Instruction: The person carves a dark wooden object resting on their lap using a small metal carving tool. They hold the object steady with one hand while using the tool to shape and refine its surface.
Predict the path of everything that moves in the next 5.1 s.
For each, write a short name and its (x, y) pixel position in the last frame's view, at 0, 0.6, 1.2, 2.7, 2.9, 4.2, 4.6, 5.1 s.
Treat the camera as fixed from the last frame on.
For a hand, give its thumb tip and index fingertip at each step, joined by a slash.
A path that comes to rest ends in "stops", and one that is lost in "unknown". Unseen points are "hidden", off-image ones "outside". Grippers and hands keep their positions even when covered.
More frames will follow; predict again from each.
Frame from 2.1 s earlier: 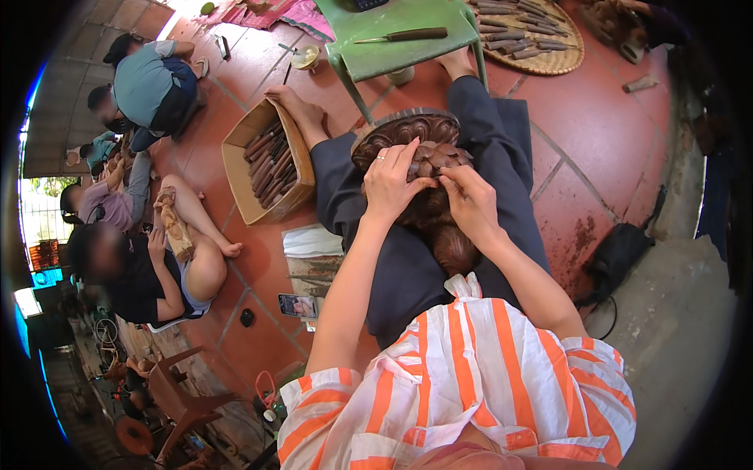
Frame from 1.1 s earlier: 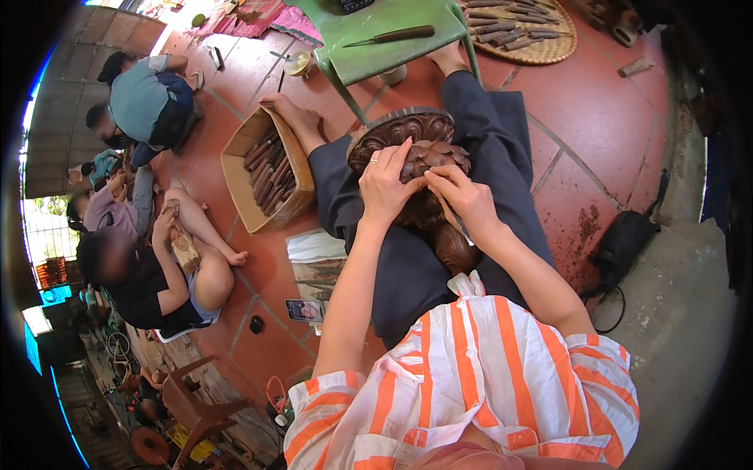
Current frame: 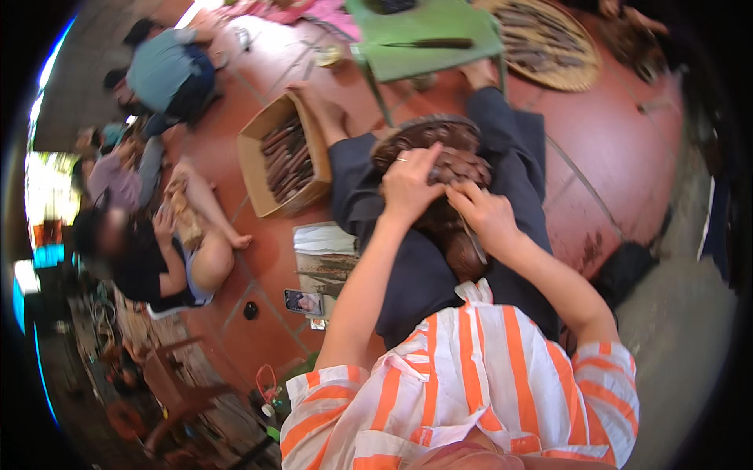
flat metal carving blade: (468, 233) hidden hidden (487, 227) (492, 222) (477, 229) (482, 232) (533, 211)
left hand: (446, 182)/(443, 144) (469, 180)/(450, 142) (467, 183)/(449, 142) (451, 185)/(445, 147) (449, 184)/(443, 147) (452, 185)/(444, 146) (451, 187)/(444, 146) (449, 177)/(439, 149)
right hand: (464, 208)/(455, 192) (474, 184)/(468, 174) (472, 188)/(466, 180) (466, 198)/(463, 187) (467, 195)/(462, 184) (468, 206)/(459, 190) (463, 209)/(459, 197) (513, 198)/(507, 191)

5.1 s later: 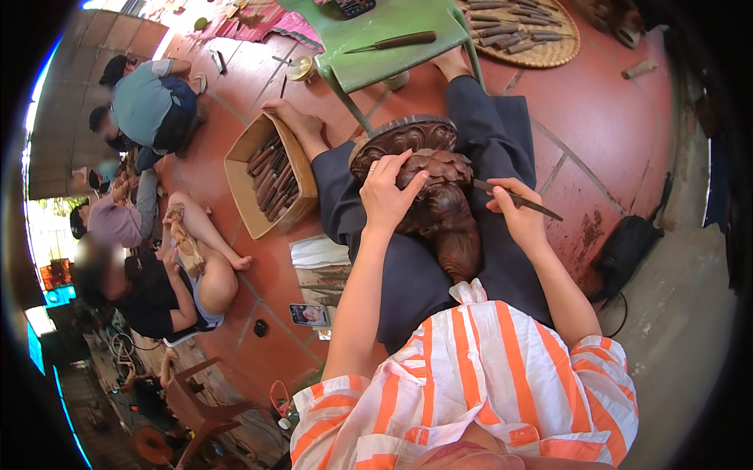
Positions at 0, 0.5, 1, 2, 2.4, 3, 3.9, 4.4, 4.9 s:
flat metal carving blade: (518, 199) (514, 198) (511, 195) (512, 190) (519, 187) (422, 257) (355, 294) stops
left hand: (425, 178)/(410, 151) (420, 197)/(406, 154) (419, 199)/(407, 155) (422, 189)/(407, 153) (419, 211)/(393, 170) (424, 261)/(436, 254) (355, 291)/(350, 286) (344, 295)/(340, 292) (353, 300)/(356, 305)
right hand: (494, 189)/(488, 183) (494, 187)/(490, 184) (487, 190)/(488, 195) (491, 182)/(492, 192) (497, 181)/(496, 192) (441, 286)/(450, 276) (490, 192)/(496, 149) (487, 172)/(490, 132) (491, 181)/(486, 126)

